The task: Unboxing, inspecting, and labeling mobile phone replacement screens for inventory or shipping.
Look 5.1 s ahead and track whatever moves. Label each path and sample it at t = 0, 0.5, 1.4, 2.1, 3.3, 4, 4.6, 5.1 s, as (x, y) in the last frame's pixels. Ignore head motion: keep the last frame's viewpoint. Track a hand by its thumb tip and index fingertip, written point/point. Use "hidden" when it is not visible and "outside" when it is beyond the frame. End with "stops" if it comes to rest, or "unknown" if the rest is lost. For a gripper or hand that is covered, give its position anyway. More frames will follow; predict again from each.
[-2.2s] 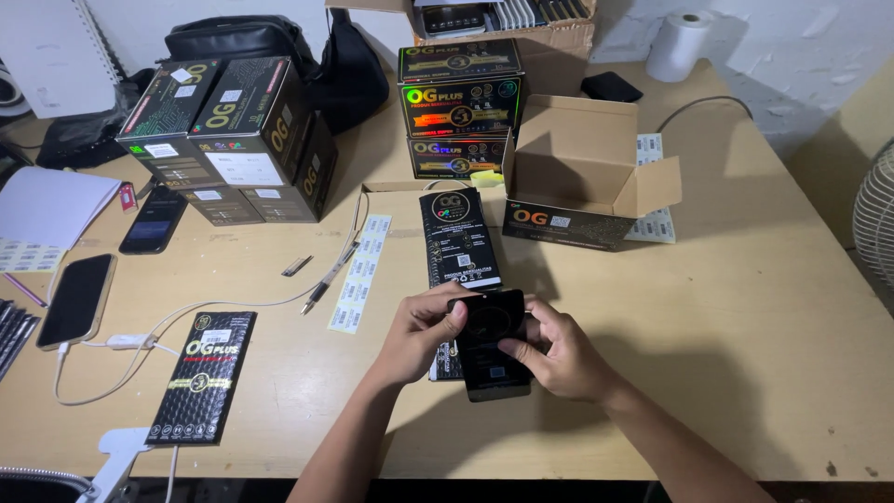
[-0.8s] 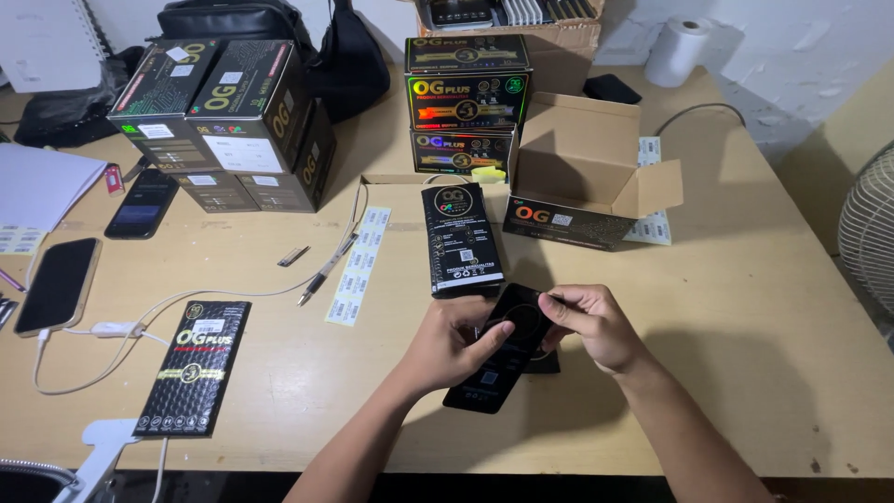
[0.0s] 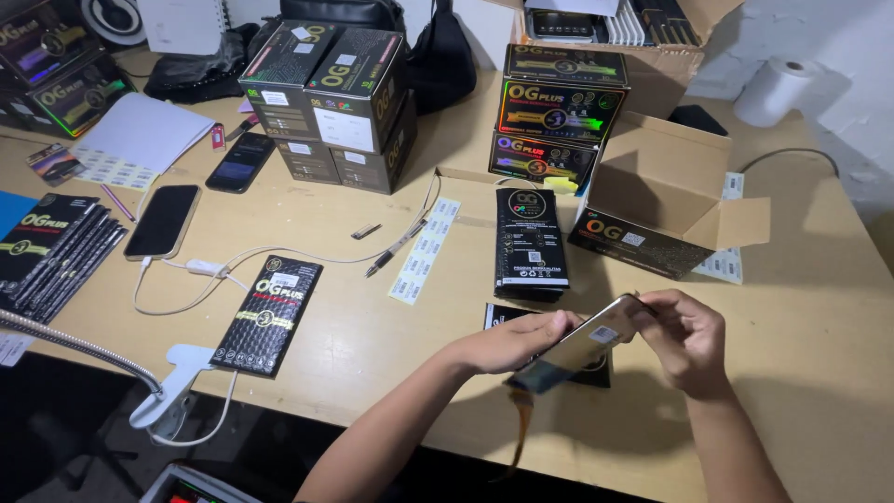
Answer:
phone replacement screen with orange flex cable: (580, 345) (507, 347) (366, 356) (486, 281) (571, 267) (566, 265) (581, 293) (599, 308)
strip of white label stickers: (425, 250) (425, 250) (418, 296) (691, 245) (602, 307) (587, 305) hidden hidden
small white label sticker: hidden hidden hidden hidden hidden hidden (615, 312) (591, 308)
left hand: (567, 315)/(591, 332) (487, 366)/(500, 331) (368, 380)/(364, 341) (470, 307)/(469, 280) (564, 281)/(573, 272) (556, 280)/(565, 263) (581, 313)/(580, 283) (600, 334)/(601, 304)
right hand: (638, 319)/(637, 309) (583, 312)/(559, 290) (432, 350)/(429, 342) (697, 275)/(703, 285) (560, 341)/(571, 324) (562, 357)/(588, 359) (618, 309)/(628, 314) (602, 307)/(613, 313)

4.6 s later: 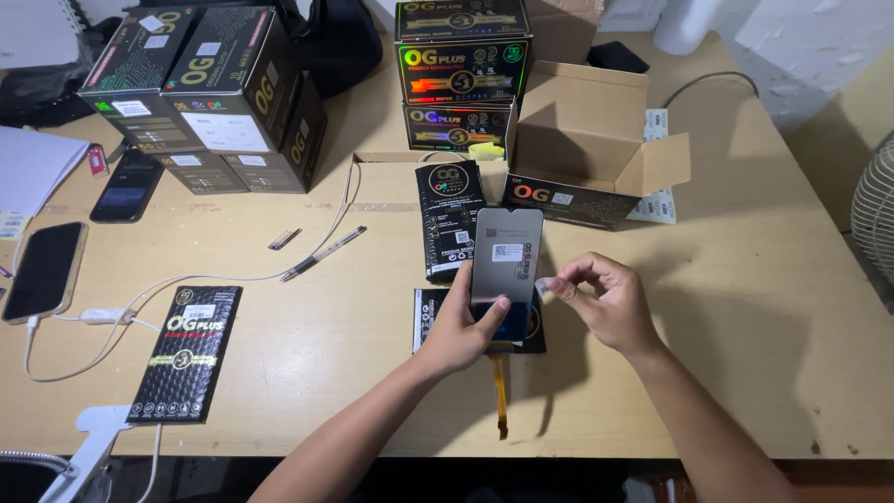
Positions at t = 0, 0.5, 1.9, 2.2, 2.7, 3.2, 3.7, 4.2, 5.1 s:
phone replacement screen with orange flex cable: (504, 274) (524, 286) (417, 265) (335, 224) (315, 214) (287, 228) (434, 251) (494, 292) (496, 300)
ballpoint pen: (323, 253) (323, 253) (323, 253) (323, 253) (341, 293) (404, 379) (594, 329) (595, 318) (589, 313)
small white label sticker: (545, 285) (519, 286) (421, 265) (339, 222) (320, 210) (289, 221) (435, 242) (496, 285) (500, 295)
left hand: (506, 296)/(502, 263) (529, 314)/(526, 282) (396, 252)/(418, 234) (305, 231)/(314, 203) (289, 215)/(292, 195) (264, 232)/(262, 207) (424, 252)/(414, 219) (503, 299)/(482, 259) (508, 312)/(490, 273)
right hand: (546, 282)/(558, 284) (529, 283)/(542, 286) (455, 348)/(461, 344) (382, 325)/(399, 327) (384, 313)/(382, 305) (421, 389)/(423, 386) (561, 327)/(568, 313) (525, 289)/(547, 302) (528, 282)/(554, 308)

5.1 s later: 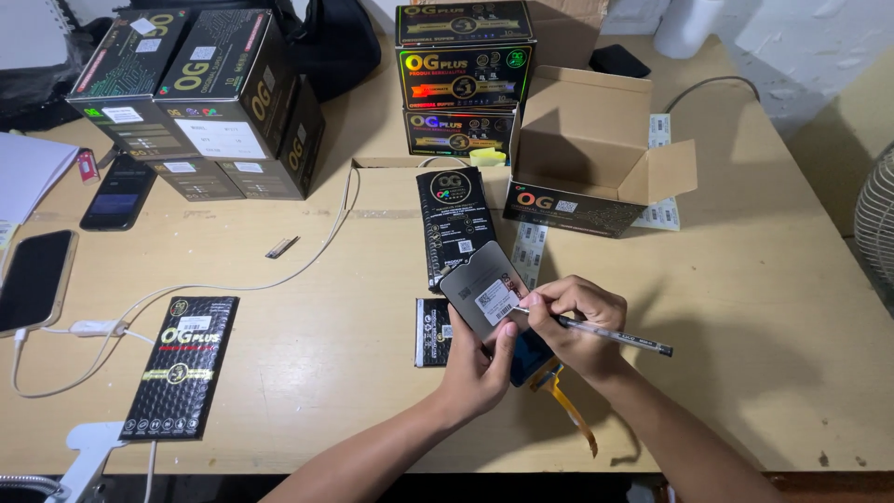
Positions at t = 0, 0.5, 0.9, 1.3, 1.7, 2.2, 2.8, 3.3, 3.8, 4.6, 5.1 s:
phone replacement screen with orange flex cable: (497, 313) (495, 312) (494, 312) (496, 314) (496, 314) (476, 301) (556, 325) (550, 283) (589, 234) (520, 290) hidden
black OG bubble sleeve: (472, 334) (472, 334) (472, 334) (472, 334) (472, 334) (472, 334) (481, 341) (453, 367) (461, 320) (506, 291) (595, 179)
ballpoint pen: (594, 330) (584, 329) (580, 339) (585, 350) (588, 356) (571, 281) (575, 307) (579, 338) stops
small white label sticker: (501, 307) (500, 306) (498, 306) (500, 309) (500, 309) (479, 296) (561, 312) (561, 275) (618, 237) hidden hidden
left hand: (510, 326)/(491, 285) (510, 326)/(488, 285) (507, 326)/(485, 285) (509, 327)/(487, 284) (508, 329)/(488, 288) (483, 295)/(464, 274) (508, 330)/(502, 305) (490, 413)/(473, 322) (498, 351)/(481, 259) (514, 332)/(468, 244) (444, 263)/(415, 237)
right hand: (530, 295)/(557, 321) (532, 293)/(557, 319) (530, 294)/(561, 323) (535, 295)/(561, 323) (534, 298)/(563, 330) (558, 299)/(578, 277) (574, 275)/(560, 234) (592, 250)/(591, 217) (645, 232)/(666, 204) (526, 315)/(554, 256) (595, 178)/(562, 163)

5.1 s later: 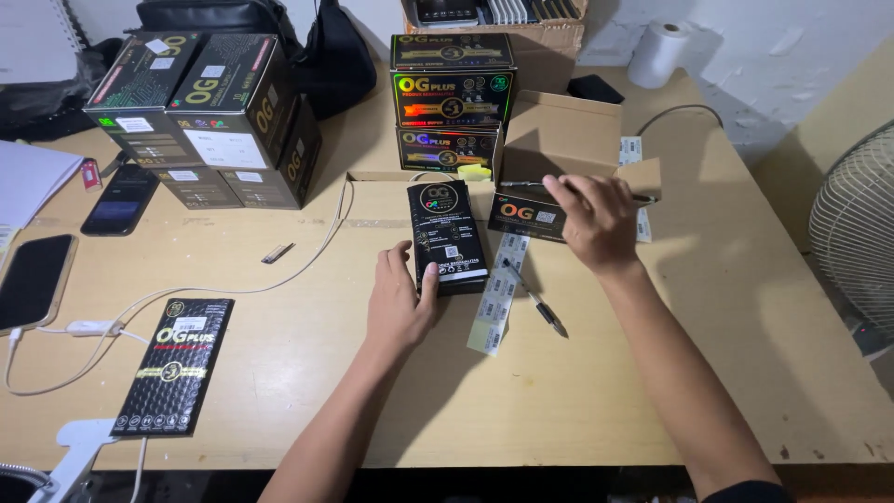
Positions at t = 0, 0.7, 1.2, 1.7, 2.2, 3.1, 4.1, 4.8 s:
phone replacement screen with orange flex cable: hidden hidden hidden hidden (528, 290) (525, 285) (508, 259) (513, 254)
black OG bubble sleeve: (447, 235) (490, 262) (499, 295) (456, 317) (462, 319) (463, 340) stops
left hand: (434, 266)/(408, 243) (416, 268)/(417, 250) (441, 292)/(450, 277) (497, 351)/(480, 265) (503, 360)/(490, 276) (487, 316)/(498, 315) (494, 315)/(519, 343) (510, 336)/(504, 326)
right hand: (573, 191)/(543, 176) (566, 256)/(570, 209) (558, 277)/(555, 253) (539, 285)/(510, 293) (553, 277)/(564, 302) (565, 280)/(546, 292) (535, 291)/(517, 275) (518, 315)/(513, 282)

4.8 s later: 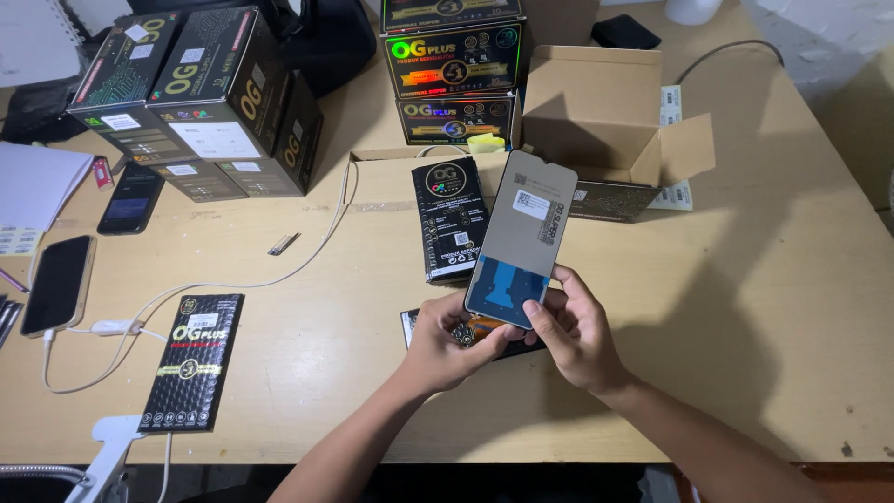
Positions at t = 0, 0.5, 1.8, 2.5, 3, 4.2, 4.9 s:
phone replacement screen with orange flex cable: (521, 239) (634, 172) (495, 262) (523, 264) (485, 242) (462, 206) (494, 236)
clear protective film with OG logo: hidden hidden hidden hidden (485, 242) (473, 306) (502, 326)
left hand: (518, 333)/(512, 322) (529, 349)/(538, 307) (507, 328)/(516, 322) (516, 327)/(526, 311) (424, 253)/(431, 238) (437, 268)/(423, 241) (454, 305)/(448, 274)
right hand: (529, 307)/(524, 269) (631, 241)/(633, 204) (534, 296)/(514, 278) (531, 321)/(519, 284) (572, 252)/(565, 237) (565, 353)/(569, 353) (611, 315)/(620, 320)

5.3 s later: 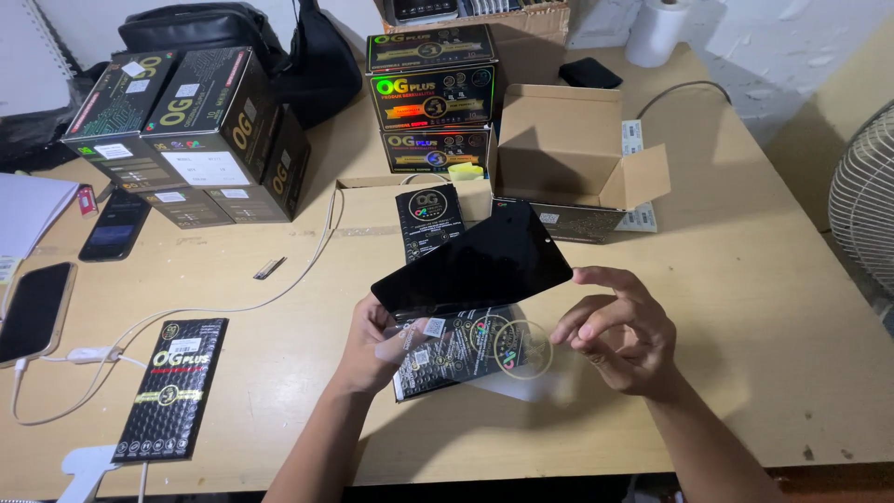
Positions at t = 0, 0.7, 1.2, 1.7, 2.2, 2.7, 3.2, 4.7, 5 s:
phone replacement screen with orange flex cable: (472, 263) (468, 271) (492, 327) (495, 313) (483, 287) (483, 272) (493, 277) (449, 279) (431, 270)
clear protective film with OG logo: (472, 345) (475, 304) (492, 314) (494, 305) (483, 287) (482, 272) (494, 277) hidden hidden
left hand: (438, 324)/(431, 294) (441, 332)/(438, 300) (439, 326)/(448, 324) (444, 306)/(470, 301) (429, 298)/(447, 287) (432, 298)/(458, 268) (444, 297)/(473, 261) (454, 302)/(454, 268) (439, 290)/(428, 252)
right hand: (576, 339)/(584, 341) (565, 299)/(571, 297) (568, 279)/(568, 289) (585, 270)/(583, 275) (577, 258)/(573, 260) (472, 352)/(460, 317) (541, 275)/(521, 257) (523, 300)/(529, 282) (512, 300)/(508, 285)

